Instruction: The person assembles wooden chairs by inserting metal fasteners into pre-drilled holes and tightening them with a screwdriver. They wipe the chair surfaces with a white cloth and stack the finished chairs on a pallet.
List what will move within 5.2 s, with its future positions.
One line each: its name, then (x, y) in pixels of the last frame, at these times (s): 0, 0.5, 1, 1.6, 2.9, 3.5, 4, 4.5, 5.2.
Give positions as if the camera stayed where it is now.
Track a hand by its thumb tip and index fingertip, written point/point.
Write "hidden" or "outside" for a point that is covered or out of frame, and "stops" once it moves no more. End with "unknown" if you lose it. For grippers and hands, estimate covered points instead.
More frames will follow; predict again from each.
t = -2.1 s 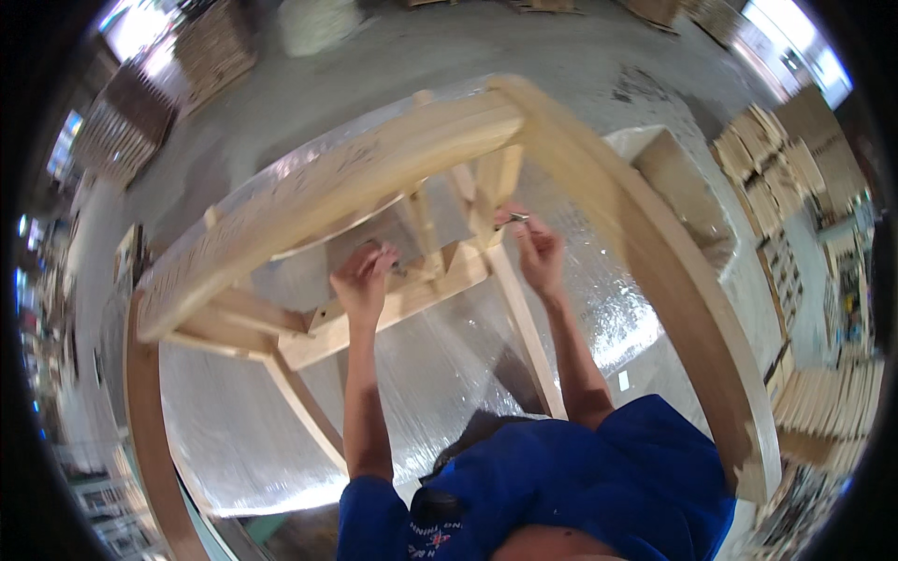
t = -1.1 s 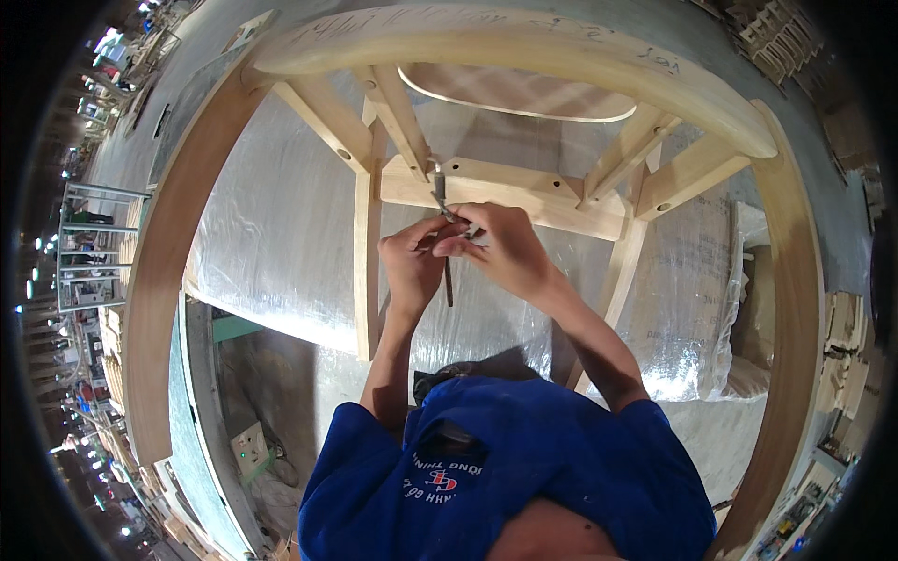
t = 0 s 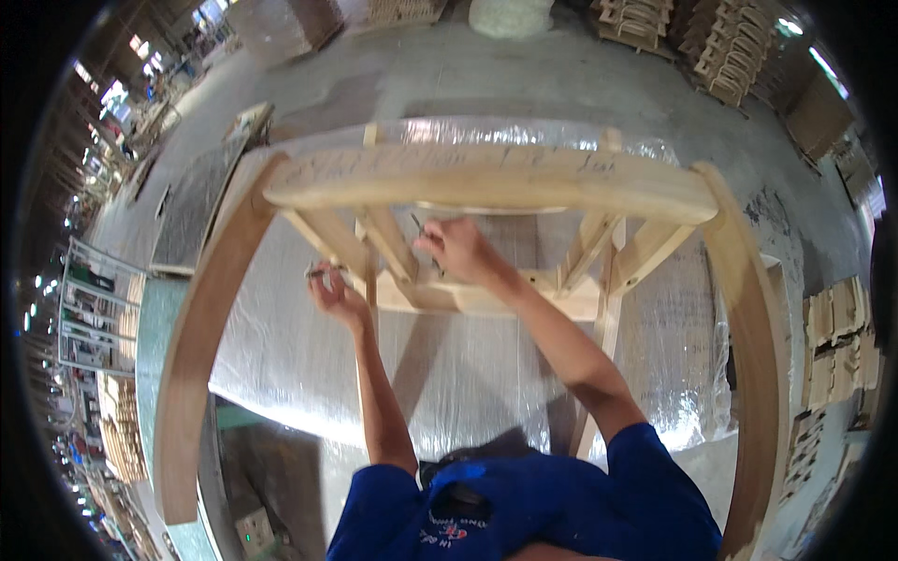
metal hand wrench with thick socket: (326, 271) (331, 260) (327, 262) (321, 263) (341, 257) (333, 259) (331, 266) (322, 262) (334, 254)
thin metal hex key driver: (428, 245) (432, 243) (425, 244) (420, 247) (450, 247) (450, 247) (427, 251) (408, 246) (454, 243)
left hand: (335, 265)/(322, 258) (330, 261)/(312, 256) (325, 261)/(318, 255) (321, 266)/(316, 260) (334, 260)/(327, 255) (332, 257)/(331, 249) (346, 258)/(322, 254) (340, 258)/(331, 255) (350, 258)/(340, 252)
right hand: (423, 244)/(439, 238) (428, 250)/(444, 248) (434, 242)/(439, 246) (423, 251)/(440, 245) (432, 250)/(451, 249) (437, 245)/(448, 247) (433, 247)/(434, 227) (433, 248)/(441, 243) (440, 252)/(446, 241)

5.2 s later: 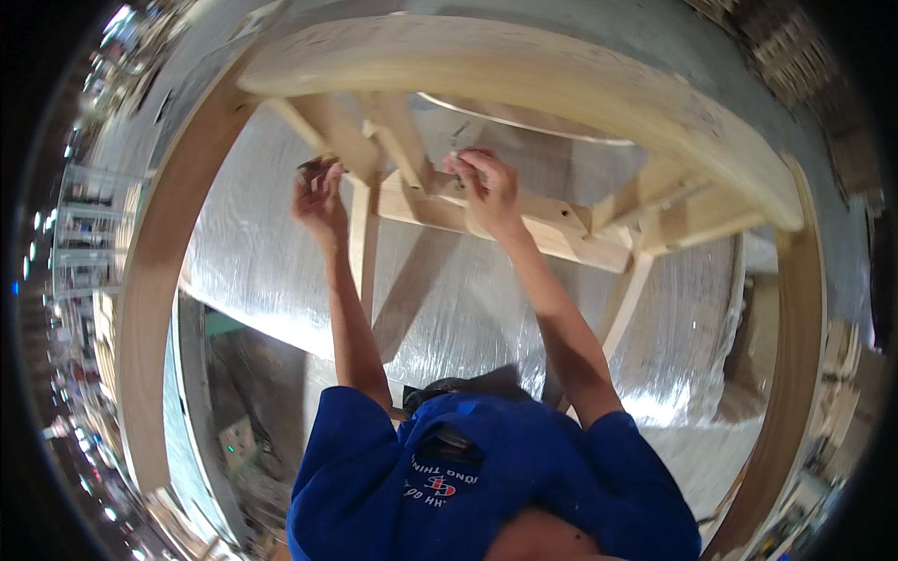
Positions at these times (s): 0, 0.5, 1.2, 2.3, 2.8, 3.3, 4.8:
wooden chair front frame with legs and handwriting: (526, 81) (526, 81) (526, 81) (354, 371) (225, 167) (265, 165) hidden
wooden chair back frame with curved backrest: (505, 217) (505, 217) (505, 217) (505, 217) (505, 217) (512, 226) outside
metal hand wrench with thick socket: (317, 165) (317, 184) (432, 277) (286, 246) (286, 246) (286, 246) hidden
thin metal hex key driver: (456, 157) (452, 171) (451, 253) (306, 223) (306, 223) (306, 223) hidden
left hand: (331, 172)/(319, 166) (324, 179)/(310, 170) (408, 262)/(435, 249) (167, 312)/(189, 284) (131, 175)/(146, 162) (190, 163)/(176, 148) unknown
right hand: (441, 170)/(450, 157) (442, 164)/(443, 160) (490, 247)/(491, 240) (699, 461)/(710, 429) (246, 178)/(275, 163) (347, 295)/(362, 298) unknown

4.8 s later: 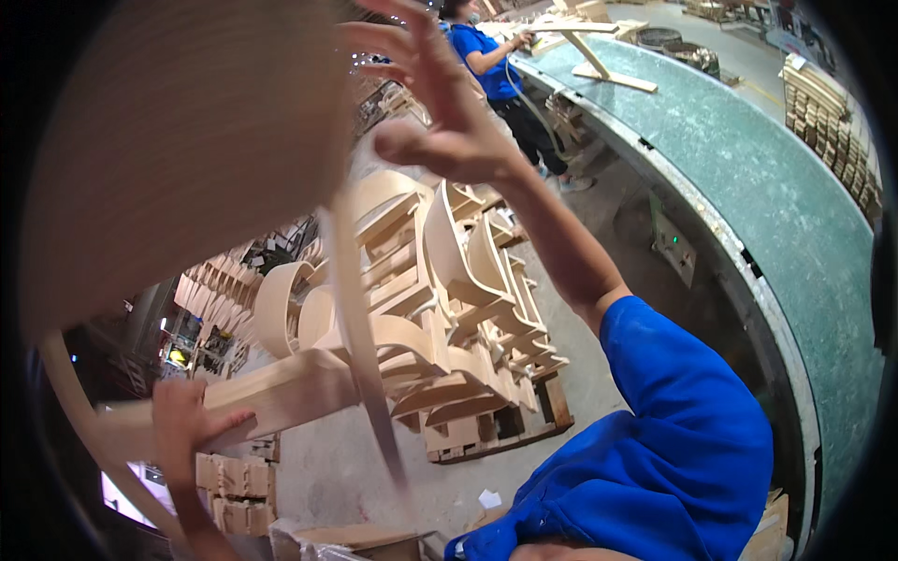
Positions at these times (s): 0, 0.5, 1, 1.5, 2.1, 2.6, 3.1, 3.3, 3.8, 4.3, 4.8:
wooden chair back frame with curved backrest: (267, 393) (284, 363) (365, 234) (372, 215) (367, 249) (360, 258) (372, 274) (371, 276) (371, 275) (361, 269) (361, 267)
left hand: (246, 420)/(200, 410) (306, 298)/(268, 279) (397, 217)/(388, 214) (402, 211)/(397, 209) (404, 246)/(399, 248) (333, 330)/(332, 320) (329, 368)/(327, 354) (321, 371)/(320, 356) (322, 372)/(319, 354) (327, 363)/(325, 353) (324, 363)/(325, 354)
right hand: (359, 174)/(365, 32) (663, 310)/(651, 256) (575, 201)/(570, 177) (497, 149)/(495, 147) (456, 180)/(457, 183) (442, 216)/(447, 210) (413, 233)/(419, 232) (401, 240)/(410, 240) (459, 277)/(458, 254) (466, 272)/(464, 254) (465, 271)/(465, 255)

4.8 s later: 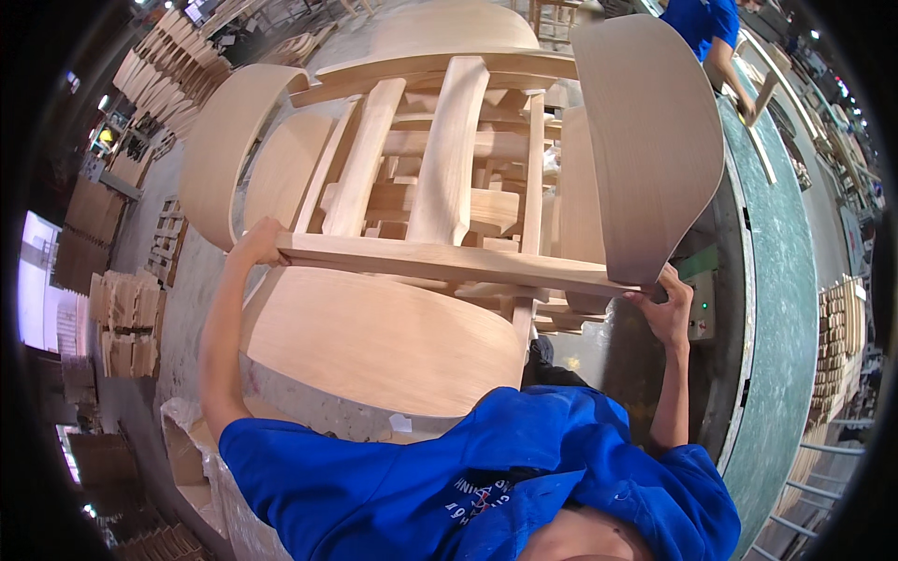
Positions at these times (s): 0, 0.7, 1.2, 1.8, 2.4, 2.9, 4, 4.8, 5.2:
wooden chair back frame with curved backrest: (449, 151) (449, 153) (446, 145) (452, 149) (440, 146) (428, 133) stops
left hand: (284, 263)/(288, 245) (280, 273)/(279, 251) (279, 266)/(276, 243) (285, 265)/(281, 240) (265, 260)/(265, 224) outside unknown
right hand: (628, 296)/(642, 276) (619, 299)/(639, 276) (617, 298)/(637, 266) (621, 300)/(640, 268) (624, 294)/(646, 267) (654, 311)/(661, 313) (578, 354)/(581, 349) (394, 506)/(391, 495) (335, 517)/(334, 510)

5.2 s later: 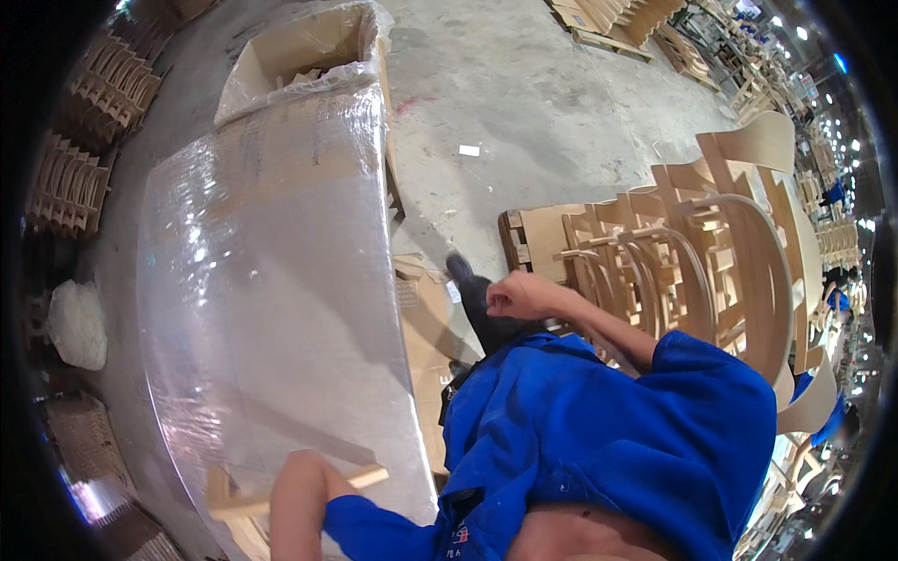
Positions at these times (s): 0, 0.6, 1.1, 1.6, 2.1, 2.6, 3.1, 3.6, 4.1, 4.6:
white foam sheet: hidden (301, 96) (301, 96) (287, 58) (284, 12) (259, 28) (341, 60) (367, 53) (351, 56) (336, 41)
right hand: (493, 312)/(498, 305) (316, 62)/(316, 63) (327, 96)/(327, 96) (268, 36)/(267, 39) outside (254, 8)/(254, 11) (314, 47)/(316, 48) (348, 42)/(347, 43) (338, 39)/(336, 40) (308, 16)/(297, 16)

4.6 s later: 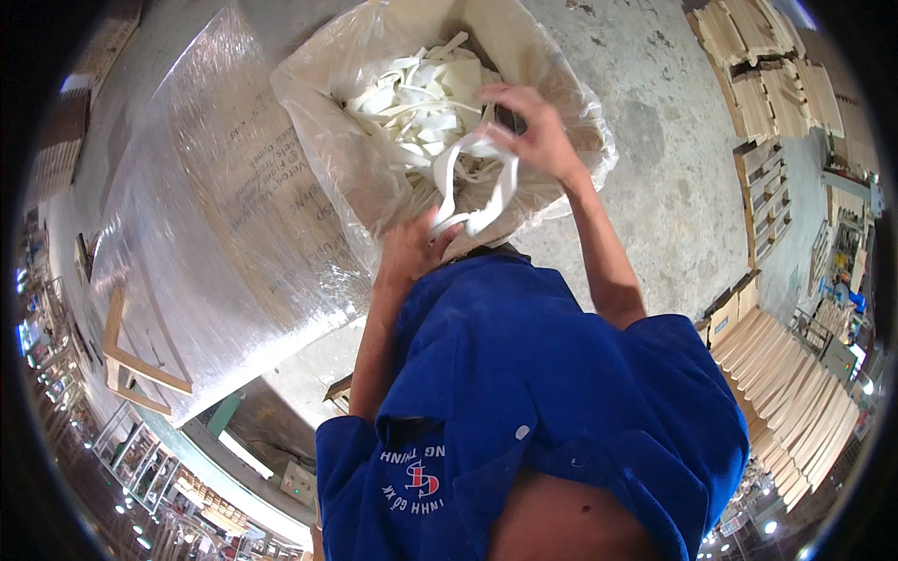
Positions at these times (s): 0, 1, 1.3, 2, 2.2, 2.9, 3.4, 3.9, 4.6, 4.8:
white foam sheet: (474, 185) (422, 194) (426, 200) (473, 182) (429, 161) (427, 233) (468, 322) (424, 212) (426, 181) (429, 206)
small torn white foam piece: hidden hidden hidden hidden hidden hidden hidden (570, 237) (502, 162) (440, 208)
left hand: (457, 230)/(444, 216) (411, 231)/(408, 210) (397, 240)/(385, 209) (261, 289)/(255, 269) (424, 203)/(363, 171) (425, 232)/(418, 193) (444, 359)/(440, 347) (417, 224)/(412, 205) (433, 172)/(429, 169) (420, 193)/(433, 179)
right hand: (485, 128)/(484, 97) (416, 210)/(392, 206) (413, 245)/(396, 220) (415, 111)/(415, 104) (386, 94)/(406, 96) (420, 223)/(400, 155) (453, 295)/(467, 311) (571, 207)/(561, 226) (511, 157)/(510, 152) (443, 194)/(448, 196)

